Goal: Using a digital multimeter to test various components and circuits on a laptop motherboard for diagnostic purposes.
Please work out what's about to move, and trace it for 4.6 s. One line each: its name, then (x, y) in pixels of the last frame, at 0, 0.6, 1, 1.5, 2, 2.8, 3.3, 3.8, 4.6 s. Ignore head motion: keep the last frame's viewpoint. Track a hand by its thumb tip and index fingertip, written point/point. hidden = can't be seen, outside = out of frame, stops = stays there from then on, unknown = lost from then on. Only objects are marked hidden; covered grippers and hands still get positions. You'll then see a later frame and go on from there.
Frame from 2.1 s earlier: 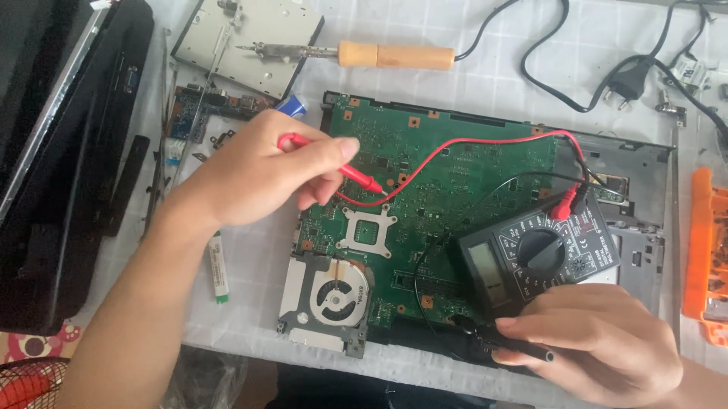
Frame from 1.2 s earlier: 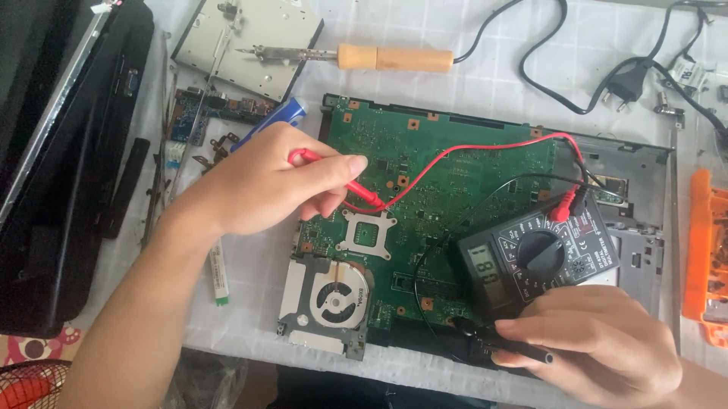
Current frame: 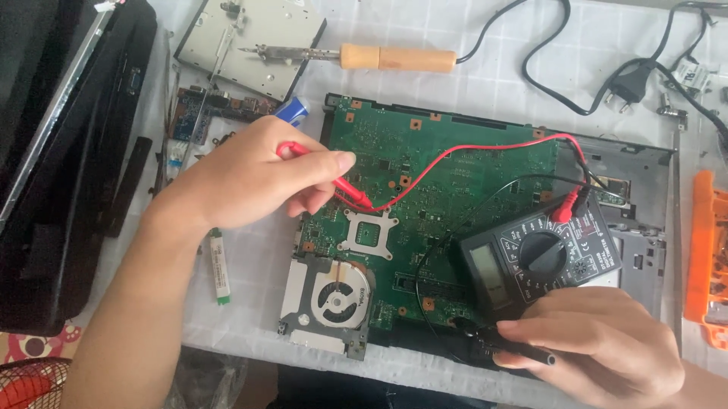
red multimeter probe: (337, 180) (336, 180) (331, 183) (334, 194) (332, 194) (337, 205) stops
left hand: (351, 162)/(303, 216) (351, 163)/(304, 218) (345, 166)/(299, 223) (352, 177)/(300, 229) (350, 177)/(299, 229) (350, 188)/(300, 242) (351, 189)/(294, 241) (351, 188)/(298, 243) (351, 186)/(292, 238)

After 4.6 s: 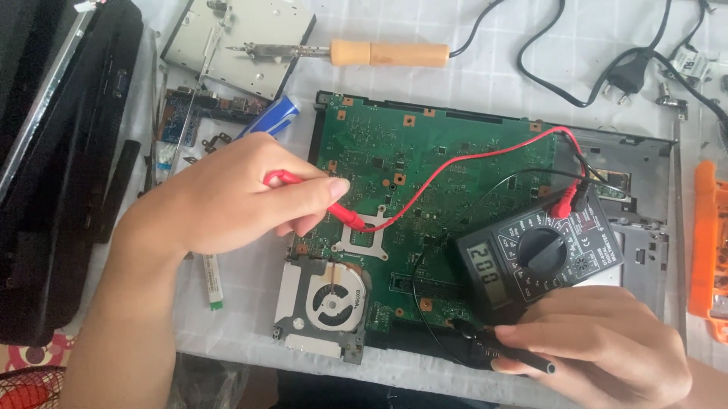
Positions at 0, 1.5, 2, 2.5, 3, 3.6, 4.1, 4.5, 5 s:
red multimeter probe: (330, 207) (329, 208) (329, 208) (314, 201) (313, 203) (314, 202) (314, 203) (313, 203) (302, 181)
left hand: (342, 186)/(282, 241) (342, 186)/(285, 244) (343, 188)/(287, 245) (330, 180)/(274, 240) (331, 180)/(271, 240) (331, 180)/(272, 238) (332, 182)/(270, 237) (332, 181)/(270, 239) (313, 160)/(264, 225)

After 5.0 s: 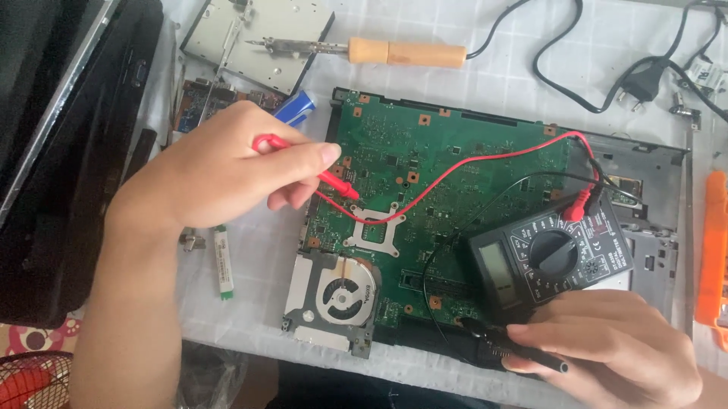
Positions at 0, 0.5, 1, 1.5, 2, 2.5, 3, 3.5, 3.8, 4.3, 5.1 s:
red multimeter probe: (321, 174) (268, 183) (269, 180) (269, 183) (269, 182) (268, 182) (274, 180) (295, 136) (306, 142) (329, 119) (356, 126)
left hand: (332, 154)/(282, 215) (284, 163)/(224, 215) (287, 162)/(229, 214) (292, 162)/(228, 218) (289, 163)/(228, 215) (289, 163)/(232, 216) (294, 161)/(234, 216) (306, 112)/(264, 185) (316, 115)/(281, 188) (331, 95)/(320, 164) (358, 97)/(340, 173)

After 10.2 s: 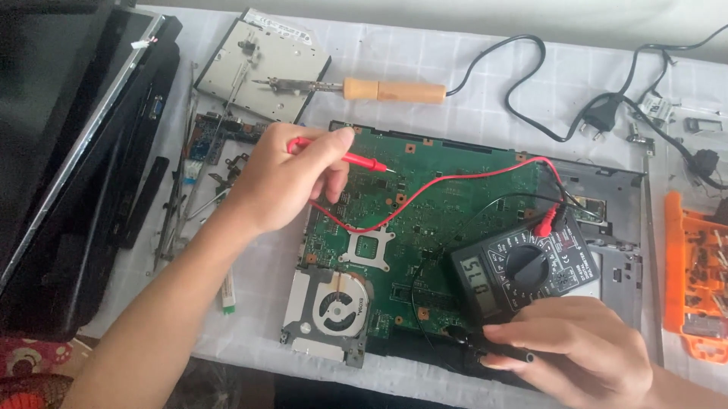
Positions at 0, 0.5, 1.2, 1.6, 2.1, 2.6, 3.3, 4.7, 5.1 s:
red multimeter probe: (346, 157) (358, 173) (360, 182) (360, 183) (360, 183) (361, 185) (362, 184) (317, 74) (317, 116)
left hand: (351, 134)/(336, 196) (365, 152)/(343, 212) (368, 166)/(334, 214) (365, 167)/(330, 214) (367, 167)/(333, 214) (368, 171)/(318, 207) (369, 170)/(323, 209) (284, 30)/(350, 76) (319, 82)/(299, 156)
right hand: (487, 361)/(494, 326) (489, 358)/(493, 327) (491, 363)/(495, 329) (488, 362)/(492, 331) (488, 364)/(492, 330) (491, 364)/(494, 330) (489, 364)/(494, 333) (489, 366)/(485, 341) (496, 367)/(493, 335)

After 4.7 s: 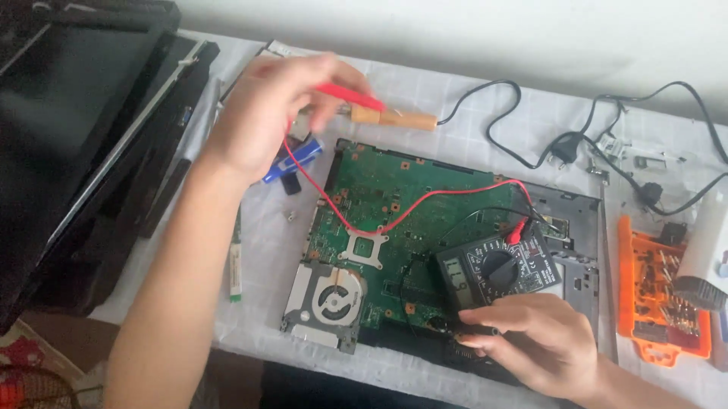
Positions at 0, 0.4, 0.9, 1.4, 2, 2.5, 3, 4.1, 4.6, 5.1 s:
red multimeter probe: (347, 95) (341, 128) (347, 148) (360, 155) (352, 158) (344, 147) (362, 164) (368, 171) stops
black multimeter probe: (472, 329) (479, 329) (475, 325) (478, 328) (477, 323) (478, 319) (479, 334) (483, 340) (482, 334) (483, 334)
left hand: (328, 63)/(370, 99) (345, 102)/(323, 159) (351, 128)/(326, 176) (374, 134)/(337, 188) (358, 144)/(324, 186) (354, 128)/(324, 179) (372, 140)/(338, 196) (377, 156)/(338, 203) (376, 154)/(333, 200) (378, 155)/(338, 203)
right hand: (470, 341)/(467, 319) (476, 344)/(474, 315) (473, 341)/(471, 310) (471, 342)/(473, 310) (476, 337)/(472, 308) (473, 329)/(473, 306) (484, 339)/(473, 315) (488, 344)/(474, 325) (486, 339)/(475, 315) (491, 339)/(476, 317)

